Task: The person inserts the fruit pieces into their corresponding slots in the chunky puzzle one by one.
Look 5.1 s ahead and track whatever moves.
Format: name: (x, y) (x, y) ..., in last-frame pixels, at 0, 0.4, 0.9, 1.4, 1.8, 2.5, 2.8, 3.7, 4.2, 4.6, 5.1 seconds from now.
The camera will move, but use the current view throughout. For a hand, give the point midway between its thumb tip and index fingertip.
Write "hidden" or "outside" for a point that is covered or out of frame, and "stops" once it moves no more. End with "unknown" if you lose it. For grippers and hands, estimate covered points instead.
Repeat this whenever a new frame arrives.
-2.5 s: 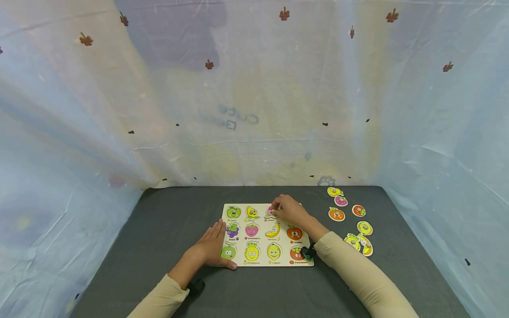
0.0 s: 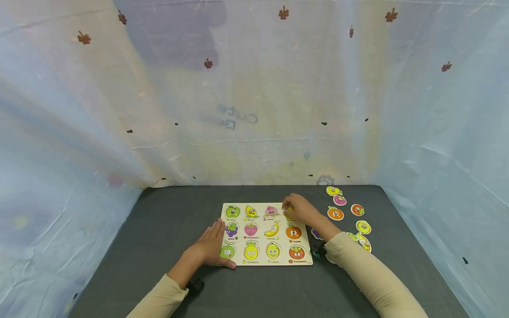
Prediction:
yellow pear puzzle piece: (333, 191) (333, 191) (333, 191) (333, 191) (333, 191) (333, 191) (332, 191) (332, 192) (331, 192) (329, 189) (321, 191)
right hand: (280, 212) (289, 207) (299, 203) (311, 196) (318, 192) (327, 190) (330, 191) (333, 192) (332, 192) (330, 190) (321, 192)

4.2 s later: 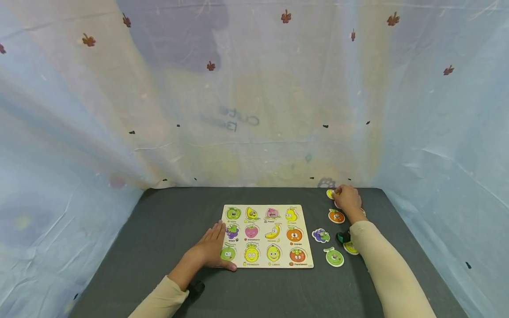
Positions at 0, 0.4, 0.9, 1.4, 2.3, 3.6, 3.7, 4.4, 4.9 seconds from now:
yellow pear puzzle piece: (332, 194) (330, 192) (322, 193) (315, 197) (307, 200) (293, 213) stops
right hand: (333, 194) (331, 192) (322, 194) (315, 197) (306, 201) (291, 213) stops

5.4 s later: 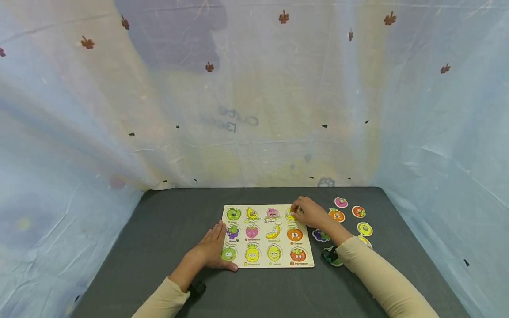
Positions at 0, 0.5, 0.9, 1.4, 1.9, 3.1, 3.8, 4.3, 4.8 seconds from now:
right hand: (289, 215) (289, 216) (289, 215) (295, 215) (302, 218) (319, 236) (319, 237) (319, 237) (318, 233)

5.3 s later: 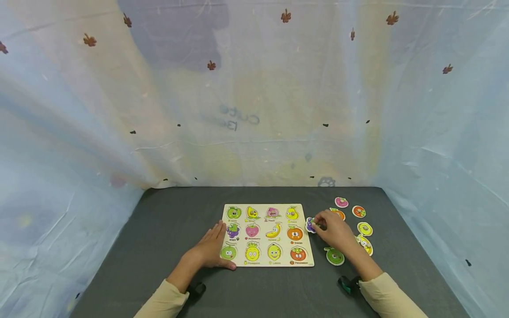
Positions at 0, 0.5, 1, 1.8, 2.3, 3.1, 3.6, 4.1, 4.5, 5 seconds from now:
purple grapes puzzle piece: (311, 225) (303, 224) (294, 224) (275, 224) (262, 225) (248, 226) (240, 228) (236, 229) stops
right hand: (311, 227) (302, 226) (293, 226) (274, 226) (261, 227) (245, 226) (238, 227) (234, 228) (232, 228) (230, 229)

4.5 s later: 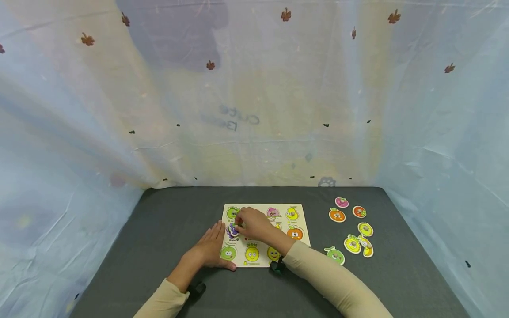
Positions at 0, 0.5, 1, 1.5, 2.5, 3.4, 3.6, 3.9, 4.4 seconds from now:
right hand: (232, 229) (229, 230) (229, 230) (229, 231) (246, 226) (269, 222) (273, 222) (280, 222) (293, 219)

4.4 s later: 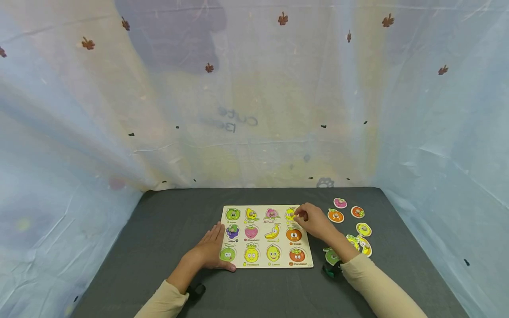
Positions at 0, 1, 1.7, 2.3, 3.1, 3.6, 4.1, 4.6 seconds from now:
right hand: (292, 220) (321, 209) (339, 202) (339, 202) (339, 204) (339, 205) (338, 204) (331, 203)

